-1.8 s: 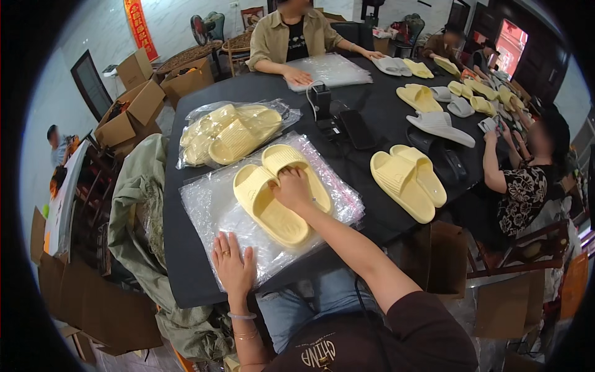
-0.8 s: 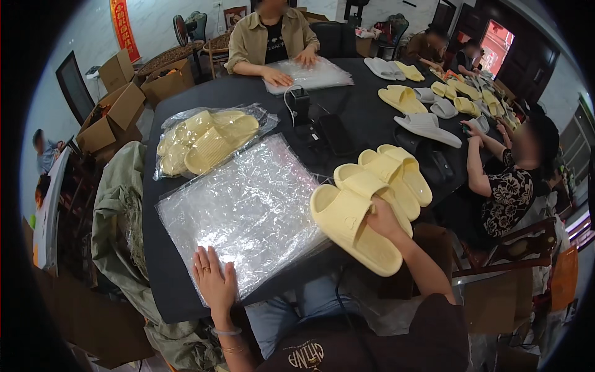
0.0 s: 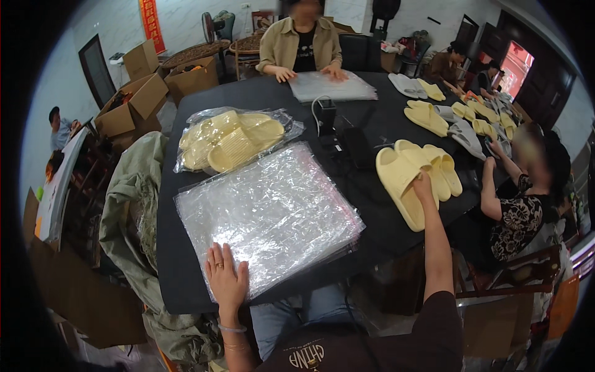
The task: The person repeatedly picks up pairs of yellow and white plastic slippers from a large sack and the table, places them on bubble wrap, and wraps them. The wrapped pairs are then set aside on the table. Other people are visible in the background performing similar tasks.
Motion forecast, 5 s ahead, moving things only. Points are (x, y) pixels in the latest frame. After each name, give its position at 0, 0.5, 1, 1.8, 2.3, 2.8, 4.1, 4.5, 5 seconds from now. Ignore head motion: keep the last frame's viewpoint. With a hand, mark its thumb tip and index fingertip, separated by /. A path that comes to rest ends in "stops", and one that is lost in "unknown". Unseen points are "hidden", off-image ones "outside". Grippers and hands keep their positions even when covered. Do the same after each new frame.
stack of clear plastic bags: (268, 219) (268, 219) (261, 224) (262, 221) (254, 224) (261, 221) stops
pair of yellow slippers: hidden hidden hidden hidden hidden hidden (161, 242) (104, 260) (136, 179)
clear plastic bag: hidden hidden hidden hidden hidden hidden (150, 240) (90, 254) (128, 180)
left hand: (243, 265)/(224, 246) (247, 265)/(225, 248) (238, 263)/(218, 245) (197, 224)/(188, 223) (204, 221)/(189, 216) (149, 249)/(140, 259) (158, 257)/(157, 254) (86, 269)/(83, 262) (79, 233)/(83, 218)
right hand: (411, 176)/(411, 166) (388, 174)/(394, 157) (315, 220)/(315, 197) (316, 202)/(333, 186) (235, 190)/(234, 175) (221, 230)/(217, 224) (223, 236)/(218, 225) (222, 232)/(217, 223) (265, 176)/(252, 169)

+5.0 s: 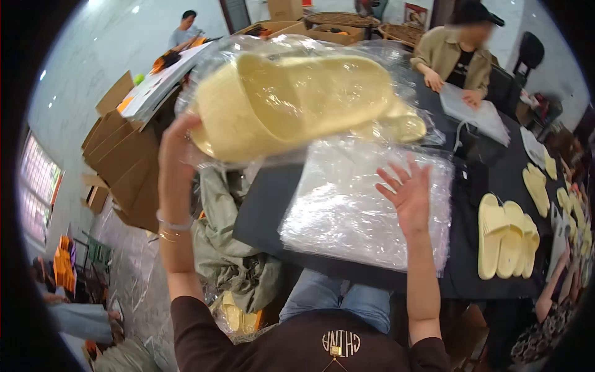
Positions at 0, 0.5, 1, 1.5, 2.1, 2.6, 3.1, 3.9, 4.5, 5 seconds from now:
pair of yellow slippers: (288, 104) (385, 207) (386, 206) (383, 203) (424, 202) (511, 158) (340, 197) (423, 201) (420, 200) (415, 189)
clear plastic bag: (297, 100) (382, 209) (381, 208) (378, 205) (378, 205) (384, 205) (384, 205) (366, 203) (366, 203) (361, 205)
left hand: (193, 121)/(205, 111) (313, 204)/(302, 182) (313, 209)/(312, 188) (317, 224)/(315, 194) (318, 226)/(318, 192) (311, 198)/(316, 173) (340, 192)/(339, 174) (327, 149)/(316, 143) (332, 150)/(331, 138) (349, 209)/(346, 184)
right hand: (415, 169)/(401, 155) (450, 222)/(452, 216) (431, 221)/(434, 221) (416, 212)/(418, 190) (427, 212)/(426, 204) (519, 176)/(519, 162) (340, 189)/(351, 191) (424, 189)/(433, 194) (423, 188)/(433, 191) (418, 171)/(422, 180)

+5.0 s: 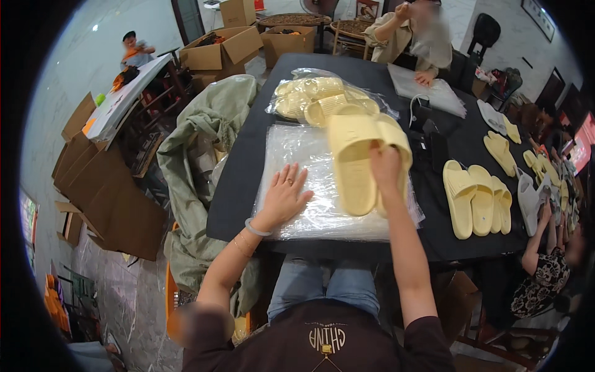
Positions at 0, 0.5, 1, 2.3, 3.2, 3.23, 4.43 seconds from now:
pair of yellow slippers: (370, 163) (332, 200) (383, 188) (338, 171) (333, 172) (333, 172) (339, 163)
pair of grey-white slippers: hidden hidden hidden (201, 164) (212, 173) (212, 173) (179, 110)
clear plastic bag: hidden hidden hidden (201, 164) (212, 173) (212, 173) (183, 115)
left hand: (310, 193)/(303, 170) (301, 197)/(299, 174) (308, 194)/(300, 171) (200, 207)/(201, 203) (221, 191)/(210, 188) (220, 192)/(210, 189) (125, 154)/(123, 143)
right hand: (370, 146)/(376, 154) (329, 194)/(339, 185) (383, 181)/(390, 180) (340, 164)/(352, 157) (336, 179)/(349, 169) (335, 178)/(348, 169) (337, 153)/(348, 156)

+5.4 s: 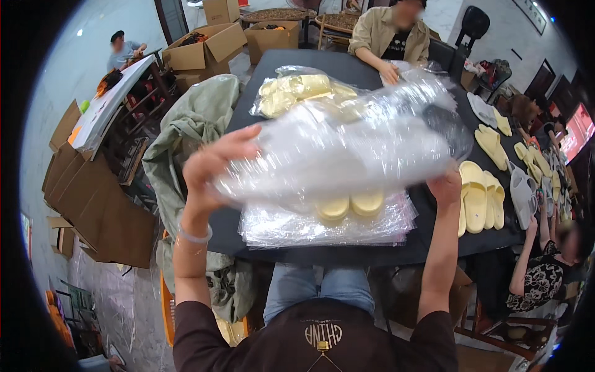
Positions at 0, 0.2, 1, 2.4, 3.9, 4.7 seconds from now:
pair of yellow slippers: (351, 203) (351, 203) (351, 203) (351, 203) (441, 138) (458, 143)
pair of grey-white slippers: (330, 158) (327, 207) (317, 209) (315, 181) stops
clear plastic bag: (344, 149) (336, 205) (330, 212) (326, 188) stops
left hand: (251, 178)/(236, 161) (267, 231)/(274, 228) (248, 233)/(254, 231) (272, 177)/(265, 180) (264, 179)/(267, 176) (259, 201)/(247, 183)
right hand: (432, 173)/(422, 161) (411, 201)/(401, 197) (339, 235)/(332, 199) (328, 191)/(324, 180) (447, 133)/(450, 138) (366, 170)/(355, 166)

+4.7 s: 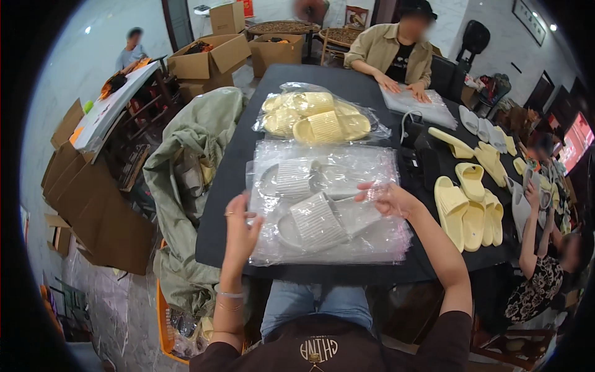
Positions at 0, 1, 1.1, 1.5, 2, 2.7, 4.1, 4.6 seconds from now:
pair of grey-white slippers: (321, 203) (317, 195) (316, 194) (319, 195) (419, 199) (269, 202) (309, 199) (359, 194)
clear plastic bag: (327, 205) (318, 199) (318, 198) (322, 200) (332, 208) (345, 206) stops
left hand: (263, 216)/(252, 197) (265, 233)/(266, 219) (265, 237)/(267, 226) (282, 194)/(277, 177) (294, 203)/(283, 181) (280, 209)/(278, 190) (278, 198)/(276, 182) (284, 195)/(273, 175)
right hand: (371, 190)/(359, 185) (327, 196)/(324, 184) (327, 196)/(324, 184) (329, 195)/(326, 185) (416, 191)/(414, 185) (269, 187)/(272, 179) (307, 193)/(307, 182) (362, 189)/(365, 178)

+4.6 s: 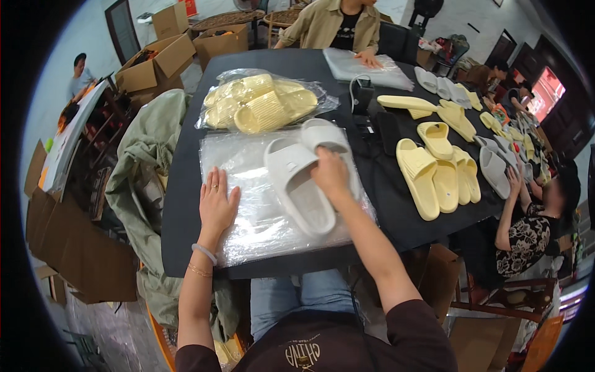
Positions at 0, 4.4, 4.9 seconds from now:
left hand: (236, 190)/(221, 172) (295, 234)/(307, 217) (301, 245)/(312, 226)

